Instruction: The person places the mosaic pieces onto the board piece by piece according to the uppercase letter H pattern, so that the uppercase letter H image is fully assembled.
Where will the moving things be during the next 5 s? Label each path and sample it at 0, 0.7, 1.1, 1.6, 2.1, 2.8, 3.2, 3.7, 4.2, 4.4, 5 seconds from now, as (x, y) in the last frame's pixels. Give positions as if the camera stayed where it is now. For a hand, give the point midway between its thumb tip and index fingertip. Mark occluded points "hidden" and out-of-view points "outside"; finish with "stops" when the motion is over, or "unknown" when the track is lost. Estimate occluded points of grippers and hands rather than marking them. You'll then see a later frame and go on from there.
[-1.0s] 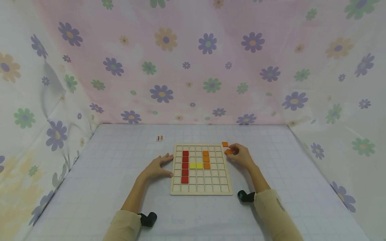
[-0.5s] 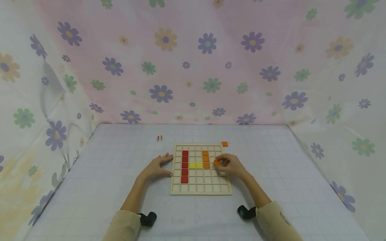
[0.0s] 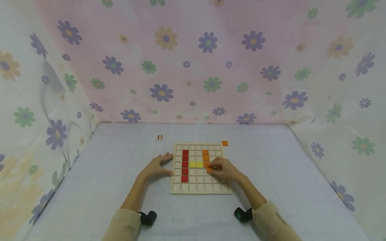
orange square mosaic tile: (225, 143) (225, 143) (225, 143) (225, 143) (225, 143) (225, 143) (225, 143) (227, 146) (227, 149) (224, 153) (208, 170)
right hand: (213, 171) (214, 170) (215, 170) (214, 171) (209, 171) (218, 160) (229, 145) (231, 146) (230, 149) (228, 154) (213, 171)

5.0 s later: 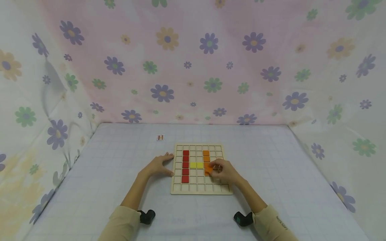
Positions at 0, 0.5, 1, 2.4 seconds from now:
orange square mosaic tile: (209, 170) (209, 173) (208, 180) (208, 180)
right hand: (213, 171) (212, 174) (211, 178) (212, 179)

